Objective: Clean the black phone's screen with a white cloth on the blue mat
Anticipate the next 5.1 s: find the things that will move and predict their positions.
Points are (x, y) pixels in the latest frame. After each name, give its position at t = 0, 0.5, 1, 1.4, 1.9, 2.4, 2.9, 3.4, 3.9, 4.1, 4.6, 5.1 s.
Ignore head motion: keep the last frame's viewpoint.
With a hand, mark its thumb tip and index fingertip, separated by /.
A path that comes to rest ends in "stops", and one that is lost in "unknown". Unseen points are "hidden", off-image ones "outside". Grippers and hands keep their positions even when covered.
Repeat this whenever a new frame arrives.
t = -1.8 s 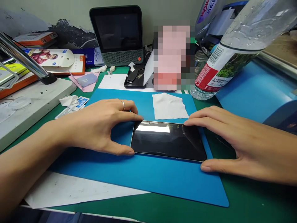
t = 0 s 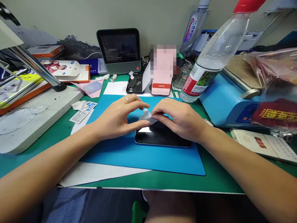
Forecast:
white cleaning cloth: (148, 118) (146, 119) (142, 115) (140, 128) (141, 131) (146, 129) (152, 132) (151, 131) (154, 134) (152, 133) (144, 131) (132, 121)
black smartphone: (163, 134) (163, 134) (163, 134) (163, 134) (163, 134) (163, 134) (163, 134) (163, 134) (163, 134) (163, 134) (160, 133) (146, 122)
left hand: (148, 120)/(149, 109) (144, 118)/(144, 121) (141, 113)/(137, 117) (141, 135)/(136, 133) (139, 131)/(146, 130) (146, 133)/(153, 126) (156, 148)/(160, 124) (157, 150)/(159, 123) (156, 154)/(164, 124) (156, 154)/(164, 125) (145, 142)/(154, 128) (133, 130)/(142, 117)
right hand: (154, 114)/(153, 118) (152, 120)/(145, 120) (158, 109)/(149, 112) (160, 107)/(153, 105) (161, 107)/(154, 104) (162, 106)/(155, 103) (162, 106)/(155, 102) (162, 106)/(154, 103) (162, 106)/(155, 103) (162, 107)/(155, 105) (159, 123)/(161, 120) (163, 138)/(157, 114)

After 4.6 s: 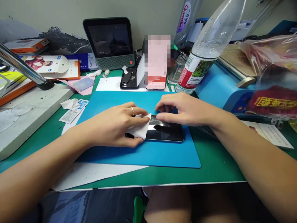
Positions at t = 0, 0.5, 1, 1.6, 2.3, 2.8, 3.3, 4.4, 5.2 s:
white cleaning cloth: (141, 127) (127, 117) (141, 121) (142, 118) (147, 122) (150, 121) (149, 122) (151, 124) (155, 132)
black smartphone: (157, 128) (142, 117) stops
left hand: (142, 138)/(150, 123) (129, 126)/(137, 112) (146, 140)/(150, 115) (149, 139)/(151, 113) (149, 129)/(152, 116) (152, 130)/(155, 115) (153, 132)/(156, 115) (151, 131)/(157, 117) (156, 143)/(165, 127)
right hand: (155, 117)/(158, 114) (160, 132)/(154, 108) (159, 129)/(155, 109) (159, 130)/(155, 109) (159, 129)/(155, 109) (160, 129)/(154, 110) (160, 129)/(155, 110) (161, 132)/(154, 111) (166, 128)/(154, 110)

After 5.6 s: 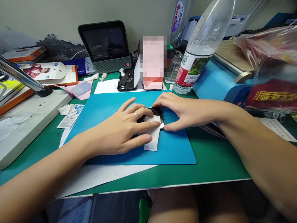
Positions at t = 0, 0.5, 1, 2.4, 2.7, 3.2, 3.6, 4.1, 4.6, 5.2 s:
white cleaning cloth: (152, 133) (150, 135) (153, 135) (114, 119) (124, 120) (123, 122) (136, 128) (154, 118) (125, 130) (140, 124)
left hand: (151, 138)/(161, 126) (149, 137)/(161, 127) (151, 138)/(164, 128) (116, 117)/(117, 107) (123, 115)/(123, 115) (121, 116)/(119, 118) (136, 123)/(130, 127) (150, 141)/(157, 128) (135, 120)/(124, 127) (132, 126)/(128, 130)
right hand: (163, 129)/(152, 110) (163, 129)/(151, 110) (164, 129)/(151, 110) (152, 124)/(145, 105) (152, 122)/(145, 105) (152, 122)/(145, 104) (151, 119)/(145, 102) (166, 99)/(145, 101) (165, 97)/(145, 100) (157, 103)/(145, 99)

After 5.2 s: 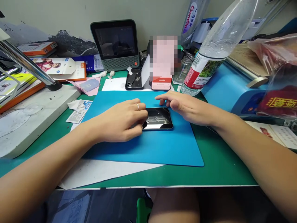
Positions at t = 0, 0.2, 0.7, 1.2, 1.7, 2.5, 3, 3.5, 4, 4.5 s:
white cleaning cloth: (150, 124) (156, 122) (157, 115) (133, 116) (150, 121) (121, 116) (162, 119) (123, 113) (160, 125) (140, 113)
black smartphone: (149, 119) (149, 119) (144, 119) (144, 118) (144, 119) (147, 118) stops
left hand: (141, 124)/(138, 128) (144, 130)/(155, 128) (139, 127)/(138, 103) (120, 130)/(130, 108) (121, 131)/(130, 109) (119, 131)/(133, 103) (121, 131)/(132, 109) (118, 82)/(131, 102) (125, 97)/(130, 107) (125, 90)/(132, 108)
right hand: (171, 103)/(154, 99) (162, 127)/(153, 104) (161, 124)/(152, 115) (138, 162)/(128, 117) (150, 162)/(141, 123) (95, 162)/(116, 118) (155, 147)/(161, 115) (99, 147)/(120, 111) (147, 158)/(156, 120) (121, 137)/(138, 109)

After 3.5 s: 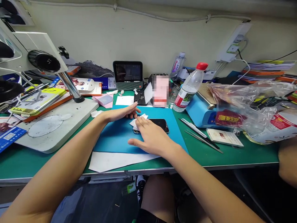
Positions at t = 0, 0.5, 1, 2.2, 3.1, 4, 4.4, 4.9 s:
white cleaning cloth: (139, 121) (162, 130) (149, 122) (158, 121) (160, 131) (136, 130) (164, 128) (136, 120)
left hand: (139, 103)/(141, 114) (142, 111)/(140, 118) (142, 107)/(141, 119) (141, 108)/(137, 118) (136, 112)/(136, 120) (135, 109)/(133, 115) stops
right hand: (127, 141)/(134, 120) (156, 148)/(158, 127) (139, 136)/(145, 119) (152, 135)/(153, 119) (155, 150)/(156, 130) (125, 154)/(133, 129) (160, 141)/(162, 124) (126, 136)/(133, 120)

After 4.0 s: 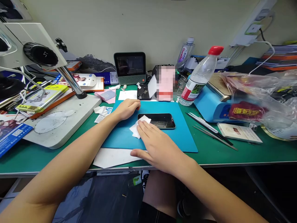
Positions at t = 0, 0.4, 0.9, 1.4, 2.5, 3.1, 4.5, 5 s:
white cleaning cloth: (140, 126) (170, 124) (140, 115) (156, 126) (142, 126) (171, 124) hidden (143, 110)
left hand: (139, 104)/(136, 110) (138, 104)/(136, 110) (139, 104)/(136, 110) (138, 105)/(135, 110) (140, 106)/(137, 113) (143, 113)/(138, 116) (139, 129)/(146, 110) (140, 130)/(146, 106)
right hand: (129, 151)/(137, 125) (167, 137)/(168, 120) (130, 132)/(137, 115) (149, 149)/(153, 126) (135, 149)/(137, 127) (175, 124)/(170, 125) (143, 113)/(141, 117) (147, 112)/(141, 115)

